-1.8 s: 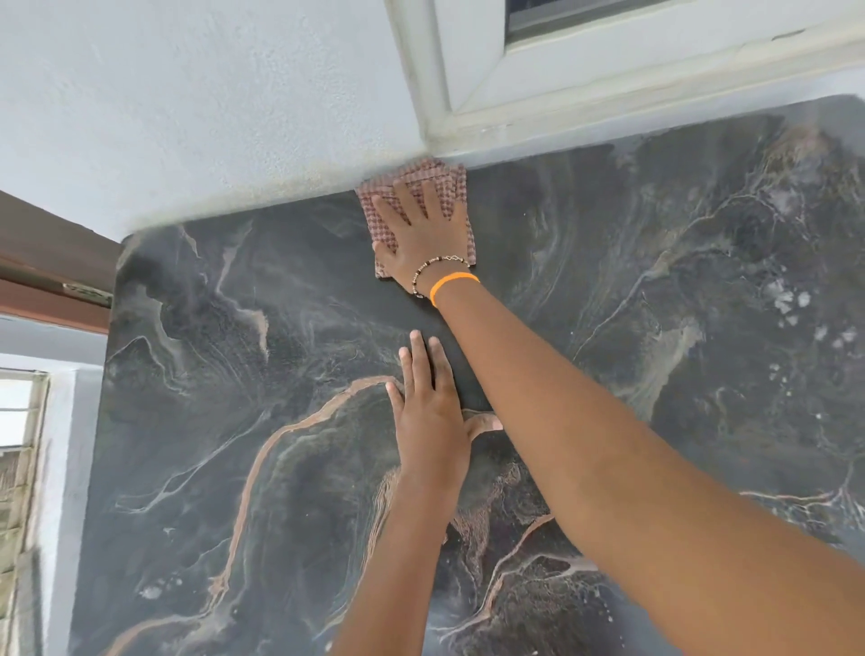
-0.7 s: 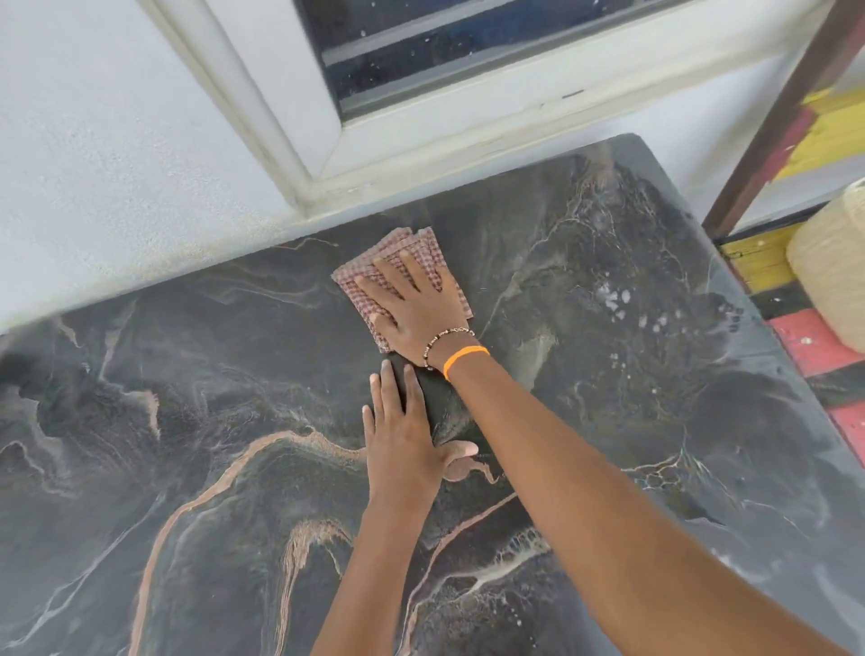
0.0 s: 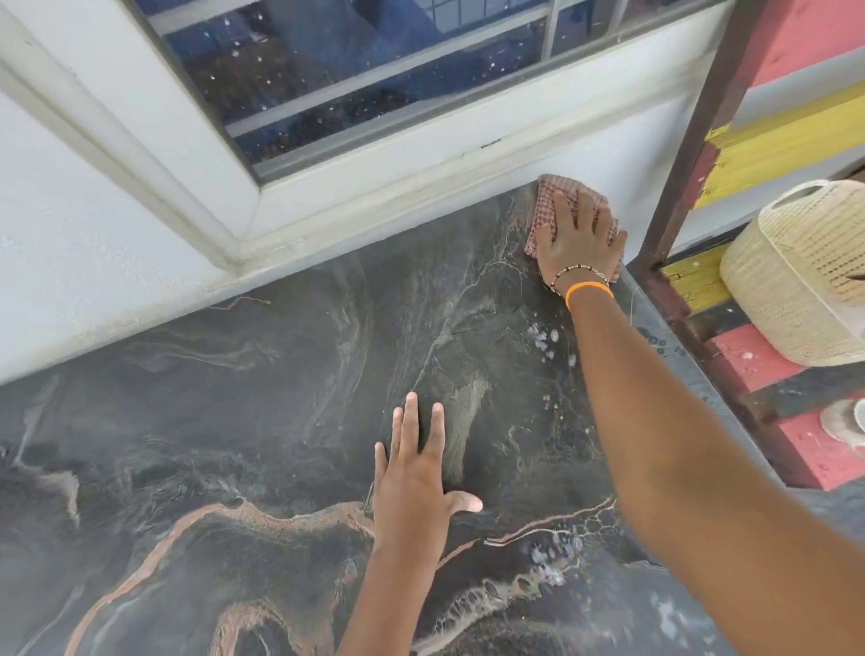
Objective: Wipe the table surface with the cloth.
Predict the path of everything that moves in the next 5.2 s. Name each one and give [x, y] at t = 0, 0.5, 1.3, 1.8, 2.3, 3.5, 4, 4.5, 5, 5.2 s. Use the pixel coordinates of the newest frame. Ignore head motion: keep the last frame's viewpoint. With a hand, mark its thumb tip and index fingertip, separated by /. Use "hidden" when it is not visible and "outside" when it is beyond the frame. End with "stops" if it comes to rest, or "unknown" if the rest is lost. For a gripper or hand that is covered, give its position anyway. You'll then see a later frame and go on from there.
red checkered cloth: [570, 223] [414, 333] [653, 335] [470, 400] [507, 433] [249, 621] outside [227, 600] outside outside
left hand: [478, 486]/[432, 392] [478, 506]/[395, 427] [504, 544]/[422, 445] [487, 589]/[387, 478] outside/[401, 541] outside outside outside outside outside
right hand: [545, 229]/[560, 196] [379, 373]/[375, 330] [614, 354]/[637, 314] [431, 440]/[433, 386] [478, 482]/[480, 423] outside/[210, 630] outside [186, 636]/[197, 563] outside outside

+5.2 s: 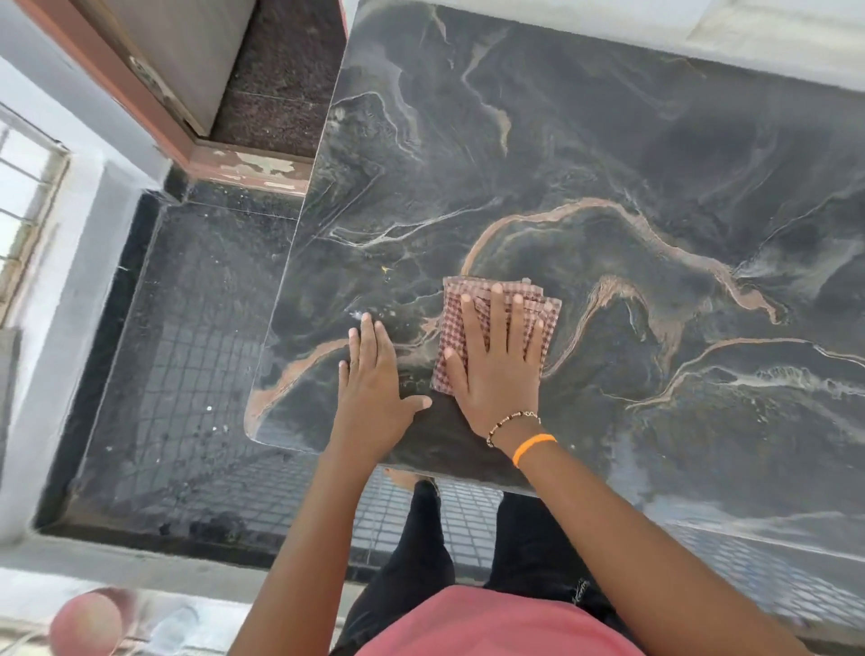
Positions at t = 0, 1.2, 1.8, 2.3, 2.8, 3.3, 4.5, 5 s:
red checkered cloth: [495, 333] [349, 202] [274, 378] [412, 389] [348, 401] [423, 418] [701, 473] [680, 474]
left hand: [427, 389]/[373, 314] [326, 452]/[238, 373] [308, 453]/[246, 415] [332, 472]/[300, 434] [315, 489]/[306, 451] [381, 494]/[370, 457] [559, 507]/[567, 453] [579, 502]/[592, 430]
right hand: [453, 348]/[469, 303] [310, 227]/[314, 177] [251, 431]/[229, 384] [397, 426]/[380, 376] [313, 452]/[306, 390] [420, 474]/[398, 423] [654, 495]/[664, 438] [629, 469]/[662, 427]

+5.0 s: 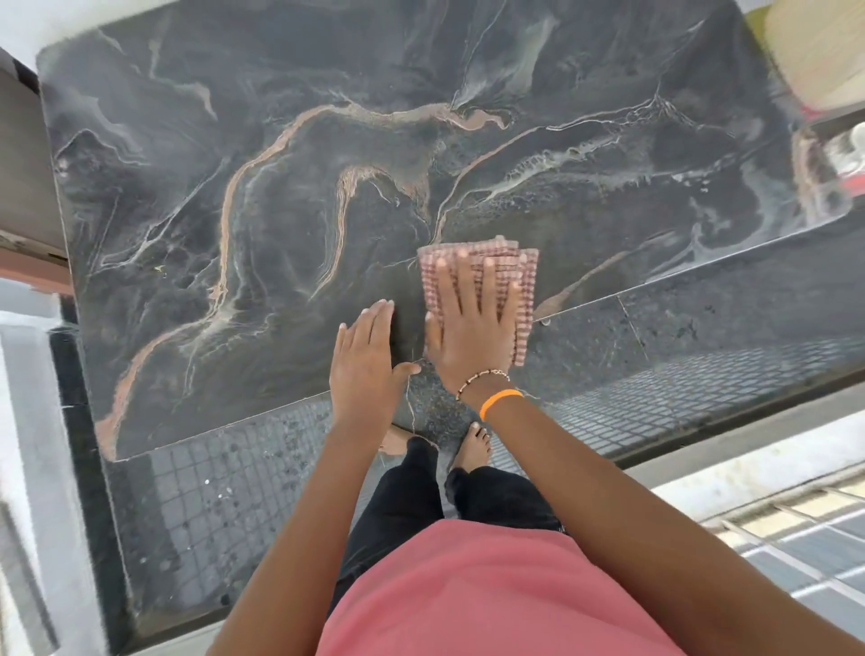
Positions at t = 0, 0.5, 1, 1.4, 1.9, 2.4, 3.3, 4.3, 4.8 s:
red checkered cloth: [478, 295] [566, 200] [497, 222] [571, 124] [558, 144] [574, 51] [751, 135] [791, 204] [477, 287]
left hand: [413, 364]/[386, 300] [491, 330]/[433, 259] [493, 329]/[434, 259] [512, 247]/[464, 167] [519, 238]/[477, 156] [598, 222]/[550, 135] [631, 235]/[606, 149] [583, 302]/[543, 226] [485, 388]/[430, 331]
right hand: [434, 314]/[446, 265] [532, 223]/[531, 175] [462, 247]/[458, 201] [538, 146]/[536, 102] [524, 164]/[522, 128] [547, 77]/[538, 36] [708, 152]/[713, 112] [741, 222]/[756, 179] [460, 343]/[433, 301]

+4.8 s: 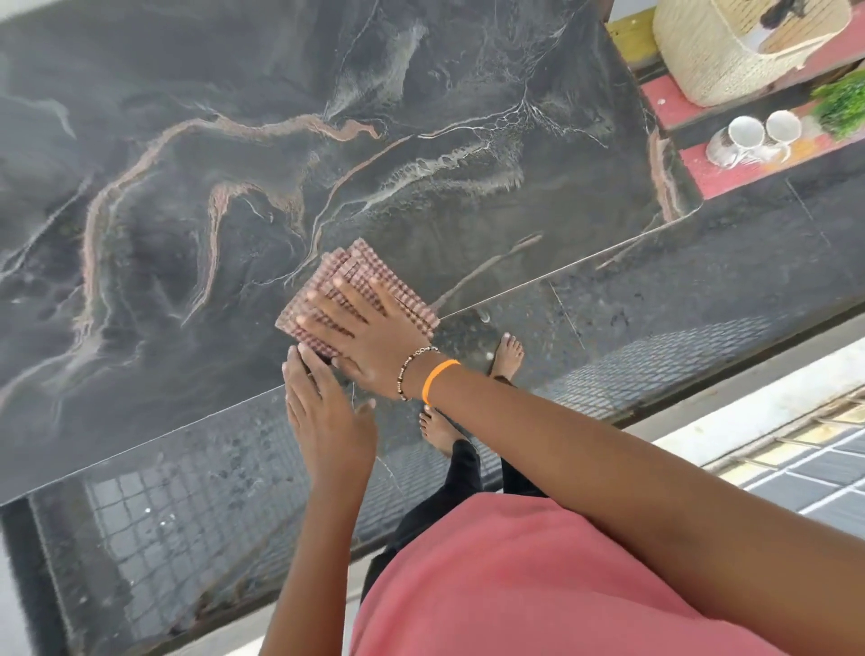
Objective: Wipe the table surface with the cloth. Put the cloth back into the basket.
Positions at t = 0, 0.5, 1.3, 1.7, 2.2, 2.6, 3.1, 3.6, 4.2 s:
red checkered cloth: [355, 300] [554, 249] [786, 172] [853, 107] [809, 25] outside outside outside [703, 28]
left hand: [368, 401]/[302, 349] [468, 359]/[441, 297] [784, 214]/[753, 164] outside/[856, 117] outside outside outside outside [704, 21]/[712, 10]
right hand: [341, 358]/[311, 317] [538, 290]/[519, 251] [840, 155]/[826, 136] outside/[844, 65] outside outside outside outside [746, 15]/[725, 14]

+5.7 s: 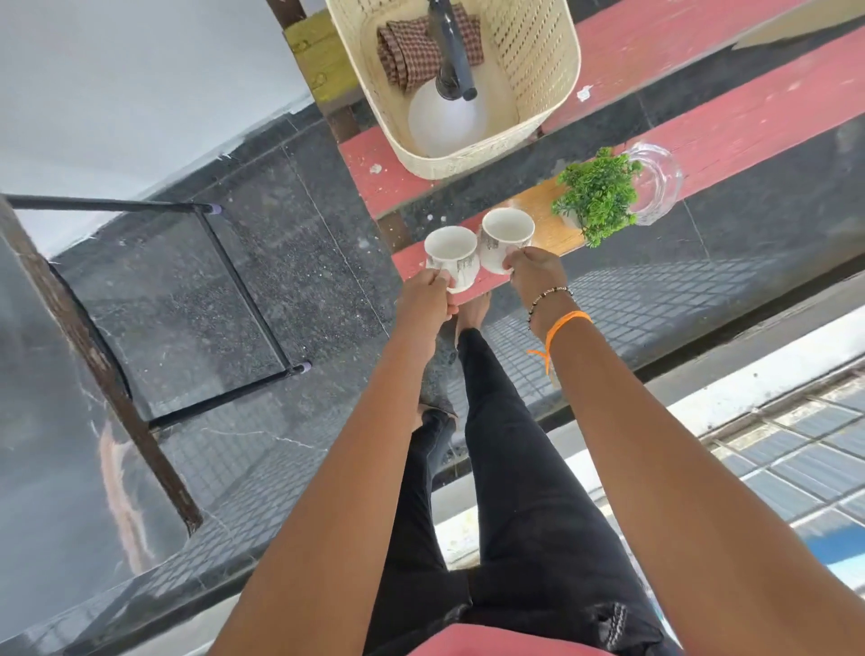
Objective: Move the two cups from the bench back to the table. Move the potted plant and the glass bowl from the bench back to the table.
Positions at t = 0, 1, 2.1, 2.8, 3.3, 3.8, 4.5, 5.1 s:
white ceramic cup: [451, 257] outside outside outside outside outside stops
white ceramic cup: [506, 238] outside outside outside outside outside stops
left hand: [438, 277]/[455, 285] outside outside outside outside outside outside outside
right hand: [507, 258]/[504, 268] outside outside outside outside outside outside outside

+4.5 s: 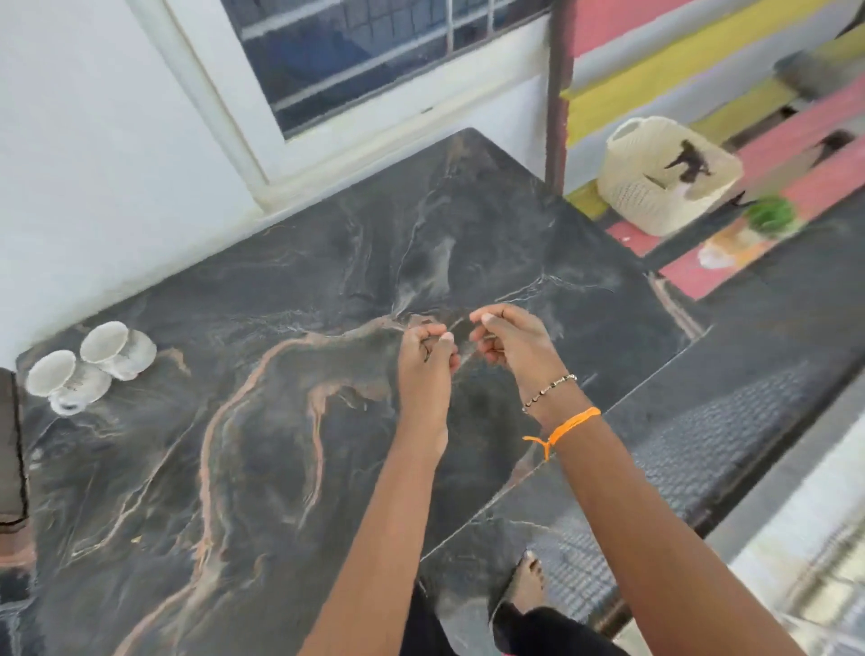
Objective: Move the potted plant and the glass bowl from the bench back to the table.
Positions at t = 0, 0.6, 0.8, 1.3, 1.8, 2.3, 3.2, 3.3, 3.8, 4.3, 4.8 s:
small green potted plant: [768, 218] [768, 218] [768, 218] [768, 218] [768, 218] [772, 216] [765, 191] [752, 189] [596, 244] [488, 236] [403, 184]
clear glass bowl: hidden [783, 220] [783, 220] [783, 220] [783, 220] [775, 223] [780, 197] [763, 195] [638, 226] [523, 214] [451, 185]
left hand: [447, 338]/[448, 329] [748, 247]/[759, 239] [781, 225]/[788, 223] [808, 208]/[811, 209] [799, 223]/[751, 204] [780, 225]/[762, 208] [770, 200]/[759, 183] [756, 200]/[750, 176] [608, 256]/[581, 238] [498, 250]/[469, 228] [406, 194]/[386, 176]
right hand: [484, 319]/[471, 322] [796, 242]/[796, 235] [824, 220]/[822, 211] [843, 202]/[843, 192] [815, 223]/[818, 213] [793, 234]/[799, 231] [794, 209]/[823, 205] [778, 207]/[808, 204] [652, 228]/[680, 227] [541, 213]/[558, 206] [467, 187]/[479, 179]

